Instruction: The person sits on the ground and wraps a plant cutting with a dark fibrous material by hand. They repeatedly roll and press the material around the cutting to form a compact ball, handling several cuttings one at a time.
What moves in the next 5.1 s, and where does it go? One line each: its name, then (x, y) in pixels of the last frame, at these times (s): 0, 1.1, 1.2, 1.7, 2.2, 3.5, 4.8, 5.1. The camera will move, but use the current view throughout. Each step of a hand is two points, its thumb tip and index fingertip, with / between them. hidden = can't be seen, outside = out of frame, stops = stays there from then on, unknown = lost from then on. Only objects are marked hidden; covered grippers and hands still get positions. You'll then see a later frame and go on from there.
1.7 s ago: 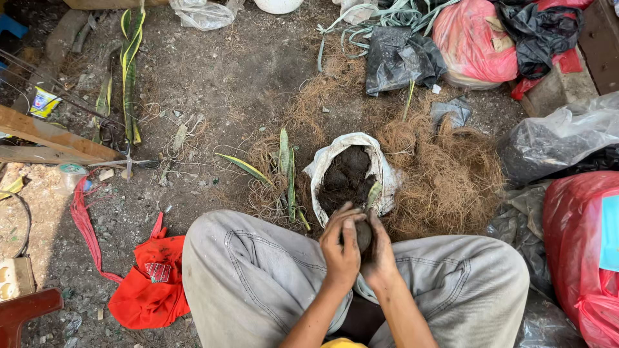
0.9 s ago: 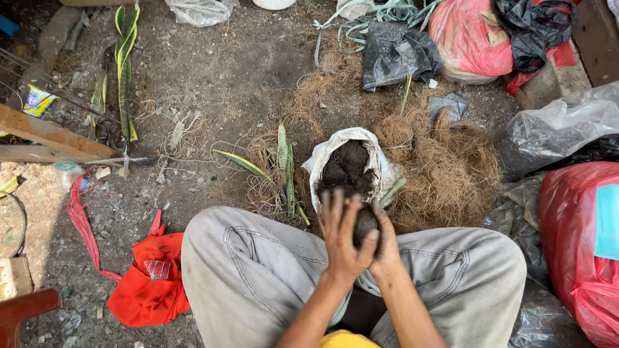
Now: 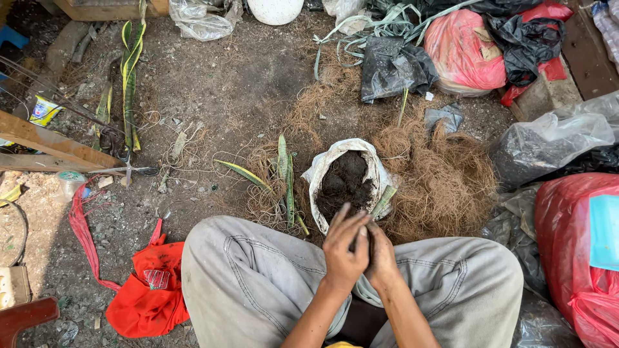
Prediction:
dark soil ball with green plant cutting: (364, 237) (351, 234) (350, 234) (353, 233) (355, 232) (351, 236) (344, 237) (345, 234)
left hand: (360, 225)/(365, 213) (334, 220)/(342, 207) (330, 218)/(340, 205) (334, 220)/(334, 201) (329, 214)/(336, 198) (358, 231)/(354, 220) (326, 220)/(326, 209) (337, 223)/(331, 208)
right hand: (373, 225)/(362, 218) (356, 218)/(347, 218) (364, 220)/(351, 217) (361, 217)/(348, 219) (371, 211)/(351, 210) (375, 221)/(359, 217) (345, 232)/(339, 221) (348, 224)/(341, 225)

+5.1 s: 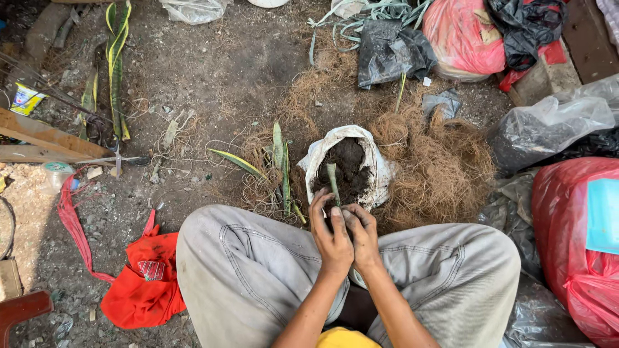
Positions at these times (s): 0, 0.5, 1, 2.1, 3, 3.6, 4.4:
left hand: (335, 212)/(328, 197) (334, 204)/(327, 191) (314, 200)/(328, 195) (320, 198)/(326, 184) (356, 221)/(341, 195) (351, 219)/(347, 199) (351, 224)/(349, 202)
right hand: (345, 213)/(338, 215) (350, 215)/(341, 208) (365, 211)/(338, 201) (355, 210)/(341, 202) (363, 205)/(351, 199) (364, 204)/(354, 198) (359, 207)/(347, 207)

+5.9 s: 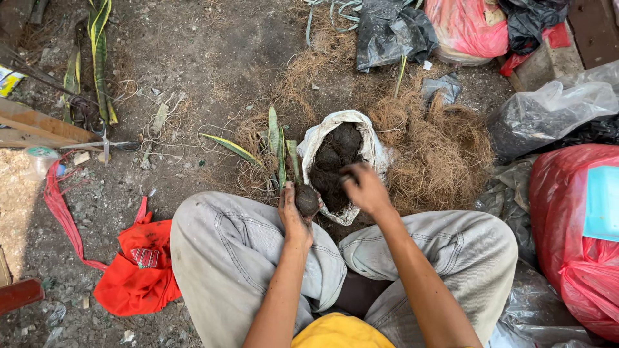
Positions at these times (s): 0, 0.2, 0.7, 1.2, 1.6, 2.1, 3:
dark soil ball with green plant cutting: (306, 199) (308, 200) (311, 196) (323, 193) (330, 195) (351, 211) (350, 213)
left hand: (288, 184)/(296, 186) (290, 185)/(298, 187) (293, 186)/(296, 180) (306, 186)/(317, 180) (317, 187)/(321, 185) (339, 200)/(346, 201) (347, 212)/(346, 192)
right hand: (347, 181)/(348, 170) (358, 179)/(370, 154) (363, 170)/(372, 160) (330, 204)/(333, 191) (341, 185)/(336, 177) (368, 203)/(350, 209) (361, 204)/(348, 203)

